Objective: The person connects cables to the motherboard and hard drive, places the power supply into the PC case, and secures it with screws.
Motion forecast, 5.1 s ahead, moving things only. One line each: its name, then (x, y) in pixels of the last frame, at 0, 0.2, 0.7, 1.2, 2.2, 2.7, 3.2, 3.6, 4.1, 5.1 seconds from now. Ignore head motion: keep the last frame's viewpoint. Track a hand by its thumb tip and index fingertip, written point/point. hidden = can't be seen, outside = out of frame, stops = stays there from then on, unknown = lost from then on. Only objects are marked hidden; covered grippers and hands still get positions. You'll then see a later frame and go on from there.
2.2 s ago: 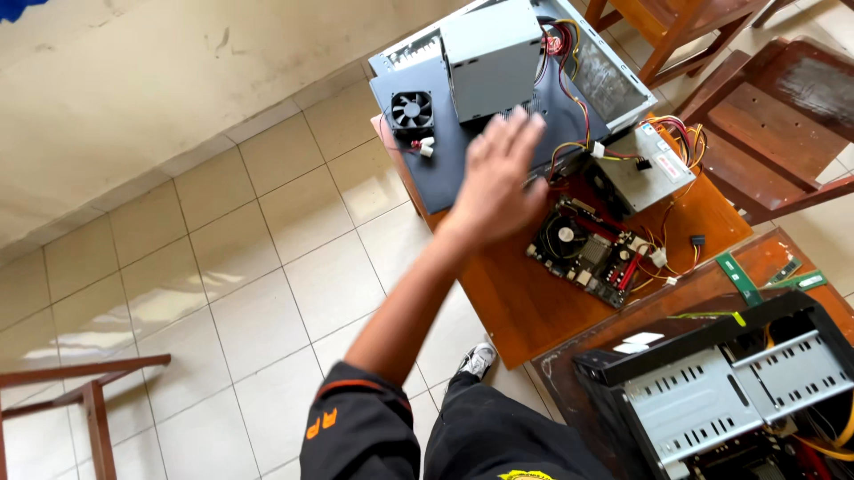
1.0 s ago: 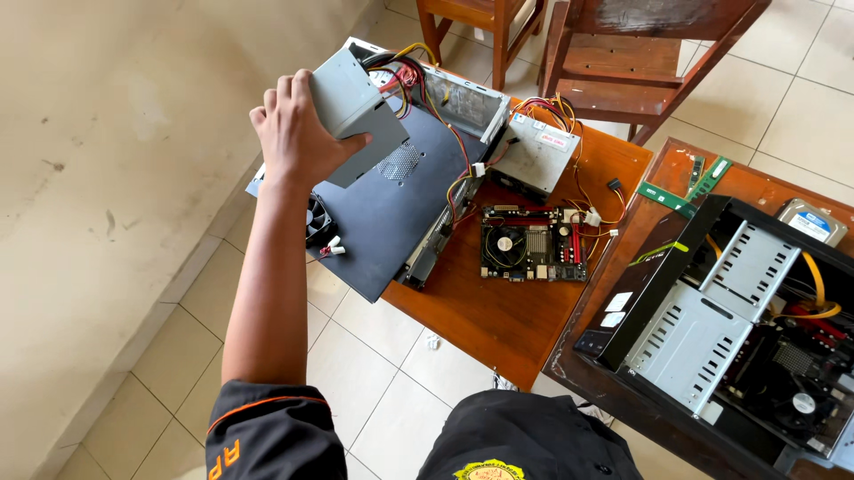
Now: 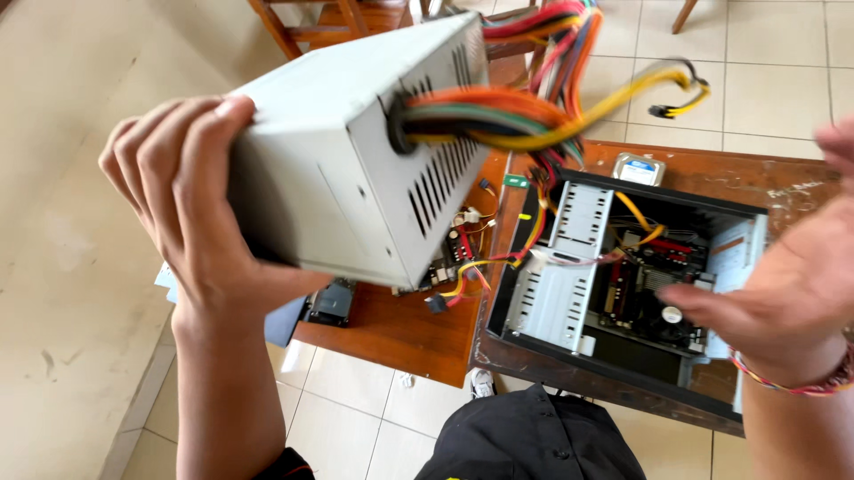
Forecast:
grey power supply with coloured cables: (358, 153) (569, 170) outside (853, 302) (746, 288) (736, 321) (729, 280) (749, 345) (833, 410) (601, 316)
left hand: (321, 230)/(244, 113) (408, 235)/(404, 175) (698, 362)/(658, 260) (813, 320)/(695, 212) (703, 329)/(634, 259) (707, 345)/(615, 292) (721, 357)/(636, 303) (709, 399)/(743, 283) (671, 371)/(742, 318) (553, 347)/(547, 299)
right hand: (660, 310)/outside (654, 288)/outside outside (830, 167)/outside (760, 232)/(705, 198) (698, 271)/(667, 237) (714, 304)/(707, 294) (769, 316)/(798, 313) (811, 359)/outside (572, 271)/(560, 256)

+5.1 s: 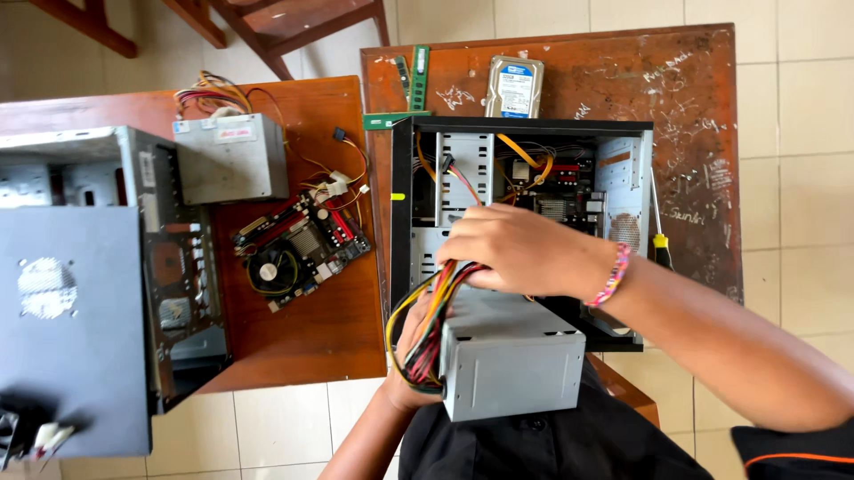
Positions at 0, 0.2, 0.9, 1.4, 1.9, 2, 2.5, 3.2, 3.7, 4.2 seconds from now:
grey power supply with coloured cables: (511, 353) (492, 348) (487, 335) stops
left hand: (465, 372)/(446, 308) (466, 357)/(449, 294) (445, 373)/(409, 297) (382, 250)/(405, 282) (361, 268)/(373, 278) (369, 271)/(379, 273) (336, 241)/(342, 246) (265, 314)/(260, 299) (395, 266)/(378, 258) (428, 337)/(375, 303)
right hand: (467, 279)/(449, 266) (458, 286)/(440, 236) (530, 304)/(525, 276) (545, 223)/(541, 222) (490, 153)/(492, 139) (475, 148)/(476, 136) (503, 145)/(503, 139) (377, 226)/(353, 192) (408, 219)/(403, 258) (487, 168)/(474, 190)

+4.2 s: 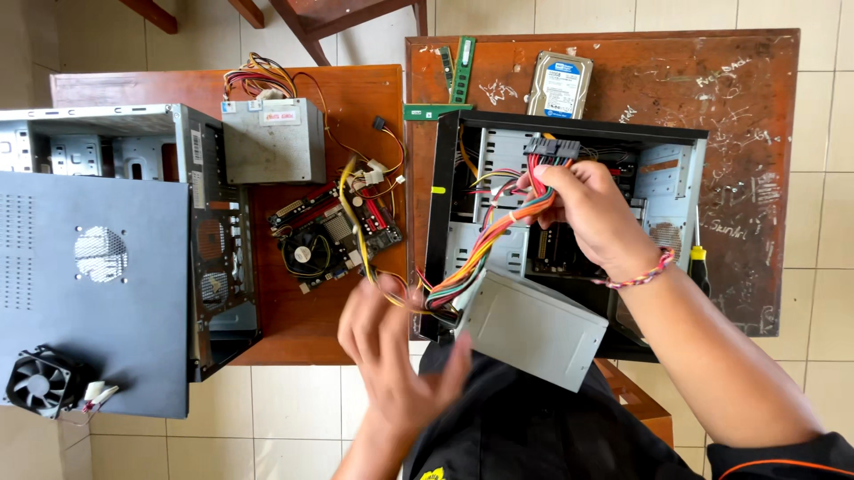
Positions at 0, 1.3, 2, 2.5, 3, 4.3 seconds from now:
grey power supply with coloured cables: (531, 329) (720, 385) (697, 351) (698, 344) (694, 344) (705, 358)
left hand: (474, 335)/(425, 298) (770, 388)/(774, 354) (780, 374)/(778, 346) (776, 358)/(784, 337) (771, 356)/(782, 338) (727, 342)/(741, 342)
right hand: (537, 169)/(521, 191) (577, 258)/(586, 275) (552, 250)/(566, 260) (550, 251)/(563, 258) (546, 244)/(554, 249) (531, 211)/(523, 201)

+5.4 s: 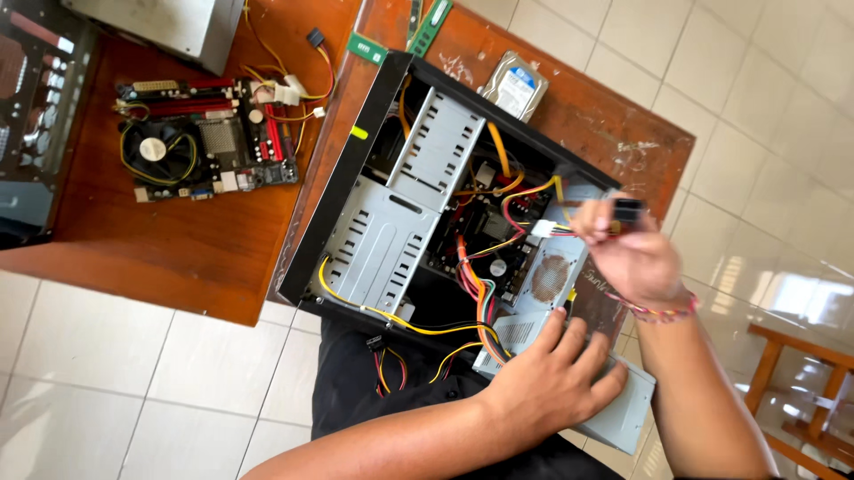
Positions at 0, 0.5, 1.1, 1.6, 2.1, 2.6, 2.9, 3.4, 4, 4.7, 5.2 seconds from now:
grey power supply with coloured cables: (567, 376) (577, 377) (587, 378) (581, 381) (566, 376) (554, 370) stops
right hand: (623, 237)/(608, 232) (630, 284)/(624, 275) (644, 346)/(625, 339) (696, 263)/(662, 255) (518, 229)/(510, 252) (479, 216)/(478, 219) (477, 213)/(483, 215) (482, 217)/(481, 216) (478, 224)/(483, 227) (480, 219)/(482, 220) (529, 222)/(503, 214)

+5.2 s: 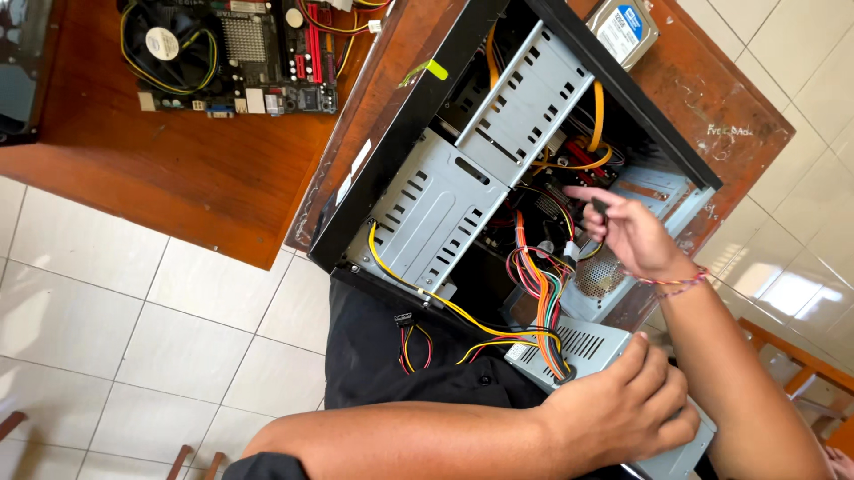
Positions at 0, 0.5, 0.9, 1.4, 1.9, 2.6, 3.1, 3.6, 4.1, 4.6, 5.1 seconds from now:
grey power supply with coloured cables: (608, 389) (609, 394) (605, 389) (601, 383) (598, 383) (599, 382) (607, 390) (624, 406) stops
left hand: (668, 406)/(683, 401) (668, 410)/(679, 404) (667, 405)/(679, 399) (664, 402)/(679, 393) (664, 402)/(679, 390) (668, 399)/(681, 389) (670, 398)/(682, 393) (674, 403)/(690, 406) (676, 408)/(697, 415) stops
right hand: (603, 210)/(570, 192) (599, 256)/(608, 240) (556, 201)/(555, 191) (549, 171)/(552, 159) (548, 162)/(549, 160) (550, 162)/(548, 155) (548, 166)/(554, 164) (529, 161)/(533, 164) (525, 156)/(538, 153) stops

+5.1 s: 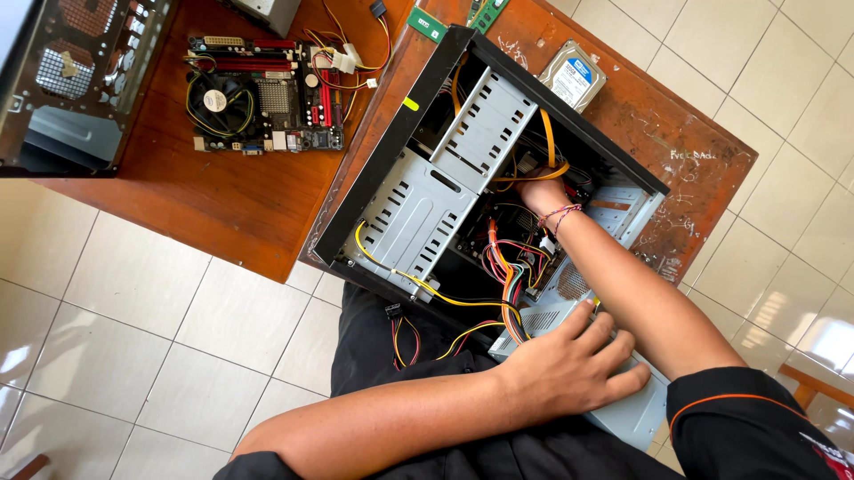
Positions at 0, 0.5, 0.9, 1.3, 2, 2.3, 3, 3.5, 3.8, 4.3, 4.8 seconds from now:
grey power supply with coloured cables: (582, 368) (584, 371) (584, 373) (583, 366) (582, 366) (582, 366) (583, 360) (603, 356) (587, 355) (608, 332) (632, 161)
left hand: (622, 363)/(639, 364) (623, 367)/(641, 366) (625, 368)/(642, 367) (623, 362)/(638, 364) (623, 358)/(638, 360) (623, 358)/(638, 360) (625, 359)/(642, 357) (558, 383)/(634, 330) (563, 382)/(624, 305) (566, 345)/(598, 266) (582, 169)/(556, 83)
right hand: (507, 184)/(521, 183) (512, 184)/(514, 184) (514, 183)/(519, 178) (508, 184)/(516, 183) (510, 186)/(513, 183) (510, 186)/(510, 183) (534, 196)/(527, 183) (539, 202)/(531, 205) (618, 402)/(650, 281) (611, 374)/(668, 275) (628, 329)/(626, 327)

